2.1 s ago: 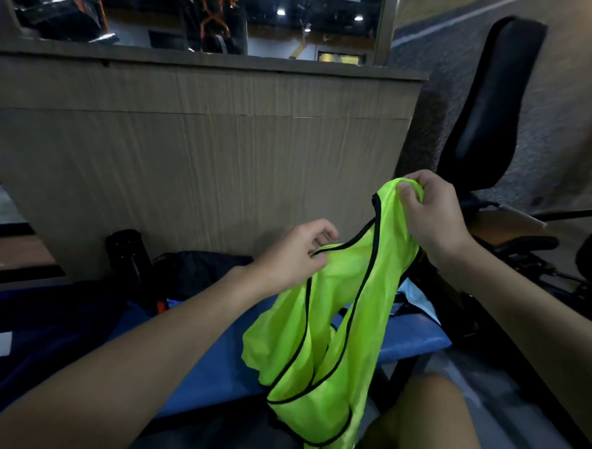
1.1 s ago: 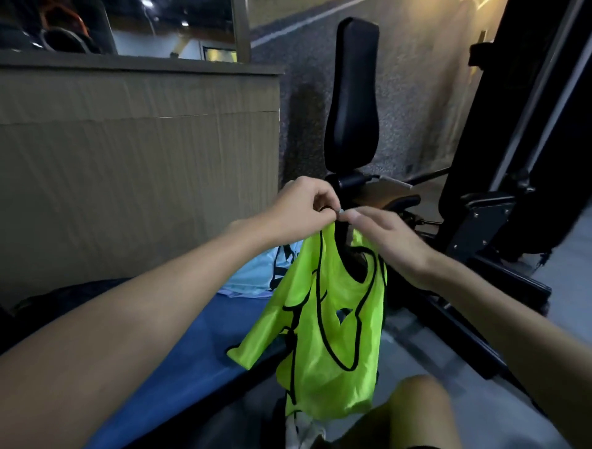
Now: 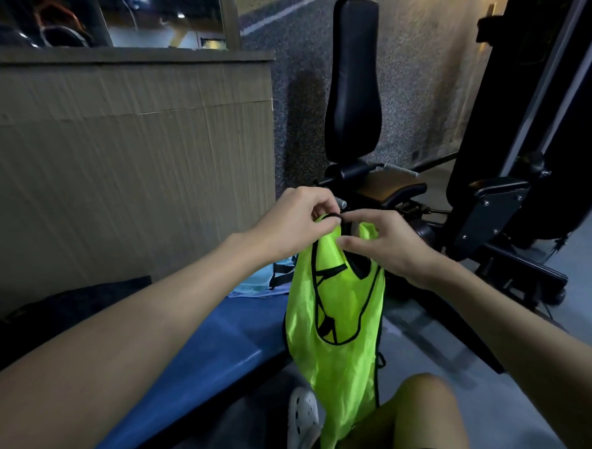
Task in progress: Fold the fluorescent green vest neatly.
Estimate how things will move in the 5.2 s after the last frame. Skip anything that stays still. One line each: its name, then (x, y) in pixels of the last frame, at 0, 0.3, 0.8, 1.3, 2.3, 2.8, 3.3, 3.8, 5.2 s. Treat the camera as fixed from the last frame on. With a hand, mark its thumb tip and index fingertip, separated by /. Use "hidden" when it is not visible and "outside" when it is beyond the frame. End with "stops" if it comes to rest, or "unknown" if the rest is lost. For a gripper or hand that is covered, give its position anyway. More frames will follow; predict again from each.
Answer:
fluorescent green vest with black trim: (335, 344) (325, 345) (314, 338) (291, 333) (269, 344) (274, 332) (269, 333) (262, 327) (290, 319)
left hand: (336, 220)/(336, 220) (300, 228)/(307, 227) (300, 225)/(293, 231) (295, 209)/(287, 210) (276, 228)/(270, 216) (260, 224)/(258, 218) (264, 214)/(272, 208) (267, 232)/(272, 213) (269, 239)/(270, 230)
right hand: (336, 240)/(336, 230) (332, 228)/(343, 235) (335, 222)/(341, 226) (320, 217)/(323, 222) (282, 228)/(286, 233) (298, 215)/(303, 220) (284, 226)/(273, 233) (280, 213)/(283, 217) (278, 218)/(281, 217)

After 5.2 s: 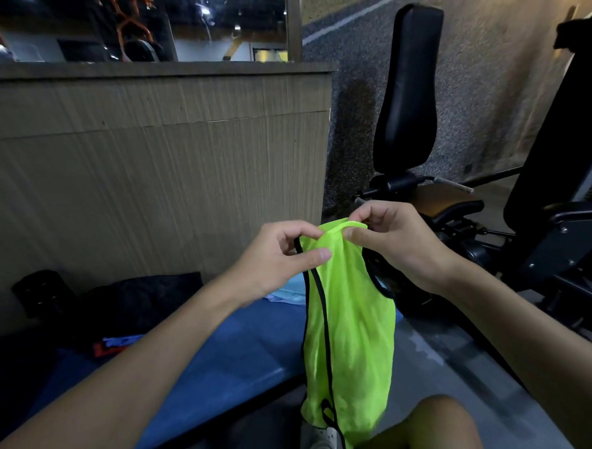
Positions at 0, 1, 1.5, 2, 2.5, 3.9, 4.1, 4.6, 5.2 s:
fluorescent green vest with black trim: (350, 338) (314, 352) (313, 339) (258, 342) (156, 267) (278, 319) (281, 302) (244, 322) (237, 318)
left hand: (332, 253)/(333, 244) (311, 249)/(297, 224) (299, 277)/(304, 271) (238, 282)/(239, 277) (181, 183)/(175, 175) (277, 289)/(280, 291) (207, 314)/(213, 317) (148, 365)/(145, 360) (164, 367)/(161, 350)
right hand: (342, 232)/(344, 231) (316, 245)/(324, 245) (305, 219)/(304, 223) (305, 210)/(303, 217) (265, 179)/(263, 181) (302, 286)/(304, 275) (235, 311)/(232, 305) (184, 341)/(181, 325) (205, 341)/(225, 349)

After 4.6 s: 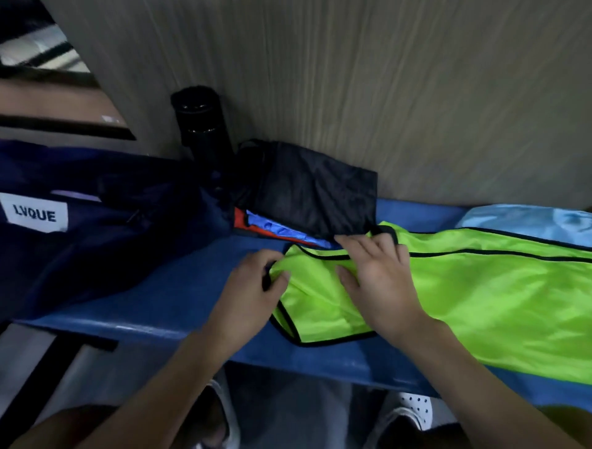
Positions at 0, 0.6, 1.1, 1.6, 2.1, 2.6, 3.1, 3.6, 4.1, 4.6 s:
fluorescent green vest with black trim: (444, 296) (470, 305) (470, 306) (463, 306) (463, 308) (464, 309) (470, 301) (467, 302) (469, 306) (460, 297)
left hand: (287, 272)/(286, 265) (311, 296)/(316, 272) (304, 285)/(309, 272) (304, 271)/(321, 264) (316, 287)/(339, 284) (314, 278)/(321, 270) (330, 305)/(324, 287) (314, 272)/(317, 273) (310, 280)/(313, 275) (307, 270)/(296, 289)
right hand: (338, 266)/(338, 240) (385, 300)/(406, 326) (381, 322)/(366, 313) (377, 333)/(349, 338) (351, 304)/(334, 285) (357, 321)/(334, 298) (382, 328)/(406, 324) (383, 359)/(367, 326) (372, 360)/(389, 341) (383, 330)/(388, 346)

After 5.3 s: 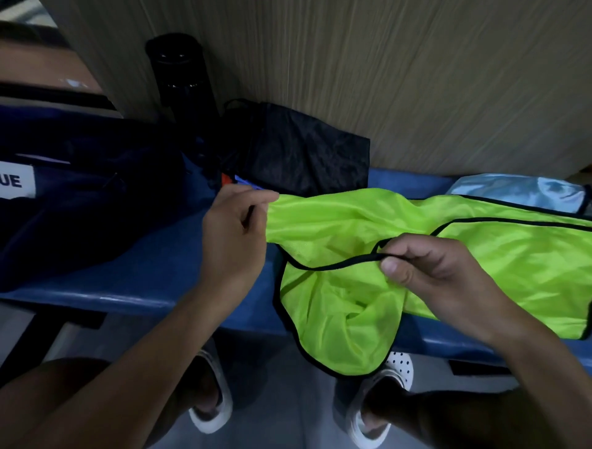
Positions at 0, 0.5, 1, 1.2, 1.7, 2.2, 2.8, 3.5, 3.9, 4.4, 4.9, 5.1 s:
fluorescent green vest with black trim: (435, 264) (440, 262) (437, 272) (440, 276) (440, 278) (438, 273) (454, 282) (464, 281) (457, 280) (459, 276) stops
left hand: (261, 202)/(281, 194) (324, 241)/(330, 213) (325, 241)/(323, 220) (330, 244)/(328, 232) (290, 227)/(293, 216) (317, 223)/(311, 204) (310, 245)/(333, 229) (325, 267)/(342, 253) (343, 293)/(338, 251) (329, 275)/(339, 258) (333, 273)/(329, 252) (308, 234)/(313, 252)
right hand: (386, 264)/(381, 276) (337, 228)/(336, 228) (332, 232)/(334, 235) (334, 237)/(336, 239) (333, 213)/(329, 208) (307, 220)/(306, 214) (395, 317)/(413, 310) (375, 285)/(392, 288) (348, 276)/(344, 260) (349, 273)/(337, 225) (342, 274)/(346, 267) (347, 283)/(357, 275)

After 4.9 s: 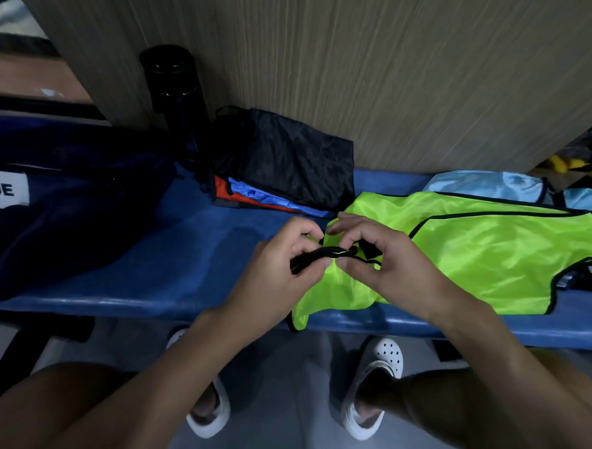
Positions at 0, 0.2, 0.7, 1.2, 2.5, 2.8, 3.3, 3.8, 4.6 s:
fluorescent green vest with black trim: (435, 255) (438, 254) (438, 248) (413, 264) (337, 270) (339, 270) (341, 277) (333, 275) (328, 276)
left hand: (328, 262)/(324, 242) (304, 226)/(309, 244) (295, 233)/(283, 247) (254, 229)/(284, 225) (189, 223)/(178, 246) (195, 211)/(178, 239) (197, 215)/(194, 219) (261, 261)/(257, 240) (262, 258)/(261, 222)
right hand: (336, 263)/(340, 255) (341, 270)/(350, 262) (361, 294)/(361, 280) (325, 244)/(322, 236) (338, 251)/(336, 219) (346, 236)/(350, 210) (346, 244)/(352, 241) (337, 253)/(344, 244) (330, 262)/(336, 247)

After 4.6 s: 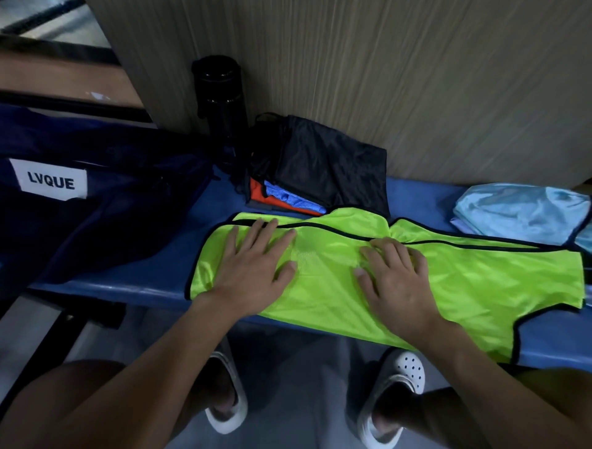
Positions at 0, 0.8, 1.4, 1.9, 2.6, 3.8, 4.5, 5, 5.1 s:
fluorescent green vest with black trim: (356, 282) (356, 281) (386, 282) (381, 284) (389, 280) (384, 293) (380, 289) stops
left hand: (293, 260)/(292, 226) (296, 268)/(296, 232) (365, 256)/(359, 242) (448, 249)/(441, 241) (438, 243)/(450, 231) (343, 303)/(350, 272) (313, 243)/(310, 238) (312, 220)/(313, 224) (313, 220)/(316, 222)
right hand: (359, 269)/(365, 255) (358, 278)/(364, 254) (456, 273)/(454, 257) (561, 280)/(575, 276) (528, 269)/(536, 258) (429, 310)/(415, 271) (406, 246)/(404, 243) (402, 243)/(401, 241) (401, 243)/(395, 239)

